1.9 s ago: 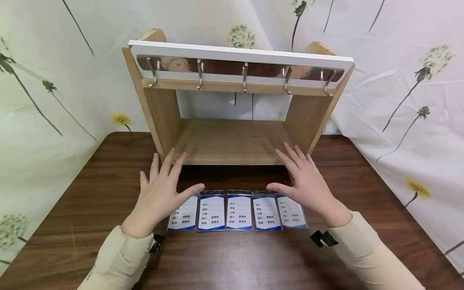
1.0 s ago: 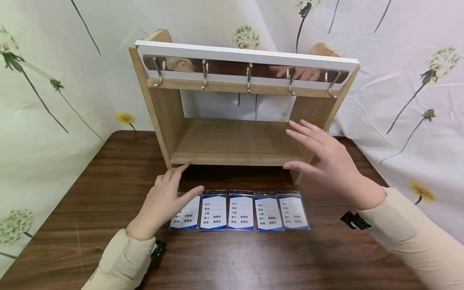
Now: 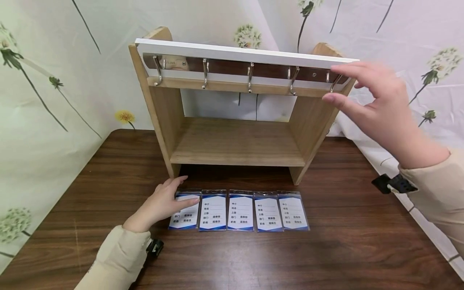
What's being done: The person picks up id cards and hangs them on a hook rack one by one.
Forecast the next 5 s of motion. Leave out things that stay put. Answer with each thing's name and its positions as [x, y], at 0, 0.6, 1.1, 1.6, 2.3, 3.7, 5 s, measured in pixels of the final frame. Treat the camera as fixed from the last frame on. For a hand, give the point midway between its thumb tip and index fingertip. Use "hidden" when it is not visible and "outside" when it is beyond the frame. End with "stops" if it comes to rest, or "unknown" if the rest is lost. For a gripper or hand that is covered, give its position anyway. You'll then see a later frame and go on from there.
blue and white ID card in plastic sleeve: [186, 210] [186, 210] [185, 210] [185, 210] [184, 215] [182, 203] [169, 158]
left hand: [184, 188] [181, 193] [178, 195] [177, 198] [175, 204] [170, 187] [164, 140]
right hand: [317, 85] [337, 62] [335, 60] stops

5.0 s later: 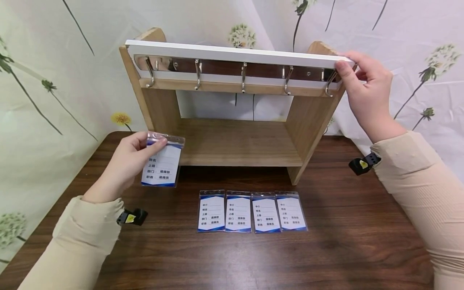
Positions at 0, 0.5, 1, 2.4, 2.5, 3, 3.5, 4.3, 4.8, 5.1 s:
blue and white ID card in plastic sleeve: [162, 160] [156, 137] [151, 120] [152, 116] [153, 117] [156, 114] [159, 111] [160, 109] stops
left hand: [158, 142] [149, 115] [138, 93] [138, 86] [139, 86] [142, 87] [138, 93] [145, 117] [144, 129] [142, 130]

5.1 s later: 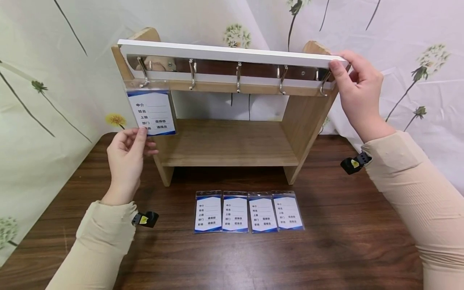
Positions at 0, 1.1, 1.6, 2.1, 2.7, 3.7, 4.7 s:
blue and white ID card in plastic sleeve: [208, 213] [208, 213] [209, 212] [209, 212] [209, 209] [196, 135] [192, 118]
left hand: [136, 131] [188, 178] [195, 192] [193, 199] [194, 191] [183, 115] [180, 91]

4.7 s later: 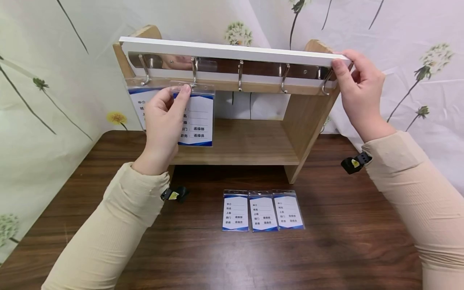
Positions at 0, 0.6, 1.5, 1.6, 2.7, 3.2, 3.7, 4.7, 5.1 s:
left hand: [181, 89] [182, 87] [182, 88] [183, 88] [185, 90] [188, 105] [188, 117] [219, 176] [222, 191]

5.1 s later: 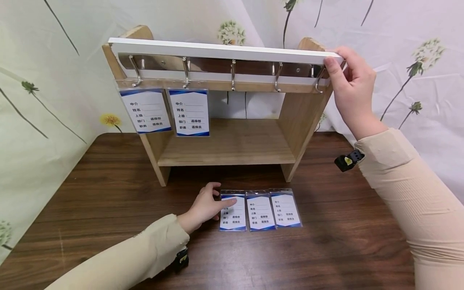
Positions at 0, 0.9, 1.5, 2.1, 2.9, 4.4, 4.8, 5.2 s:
blue and white ID card in plastic sleeve: [233, 211] [233, 213] [234, 219] [232, 217] [231, 216] [230, 207] [232, 199] [238, 189]
left hand: [219, 191] [219, 205] [218, 209] [216, 207] [216, 206] [218, 191] [222, 184] [229, 171]

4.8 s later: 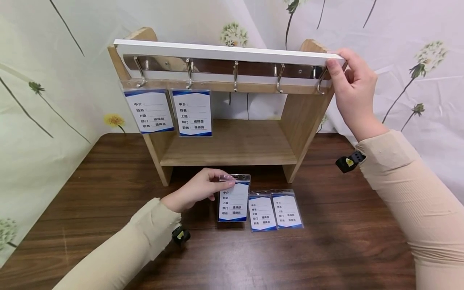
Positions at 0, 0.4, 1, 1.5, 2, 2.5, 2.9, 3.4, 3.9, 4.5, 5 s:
blue and white ID card in plastic sleeve: [233, 199] [240, 189] [243, 160] [237, 135] [234, 123] [233, 119] [234, 118] [233, 119] [235, 120] [236, 116] [237, 115]
left hand: [224, 184] [231, 171] [231, 139] [224, 113] [222, 99] [222, 92] stops

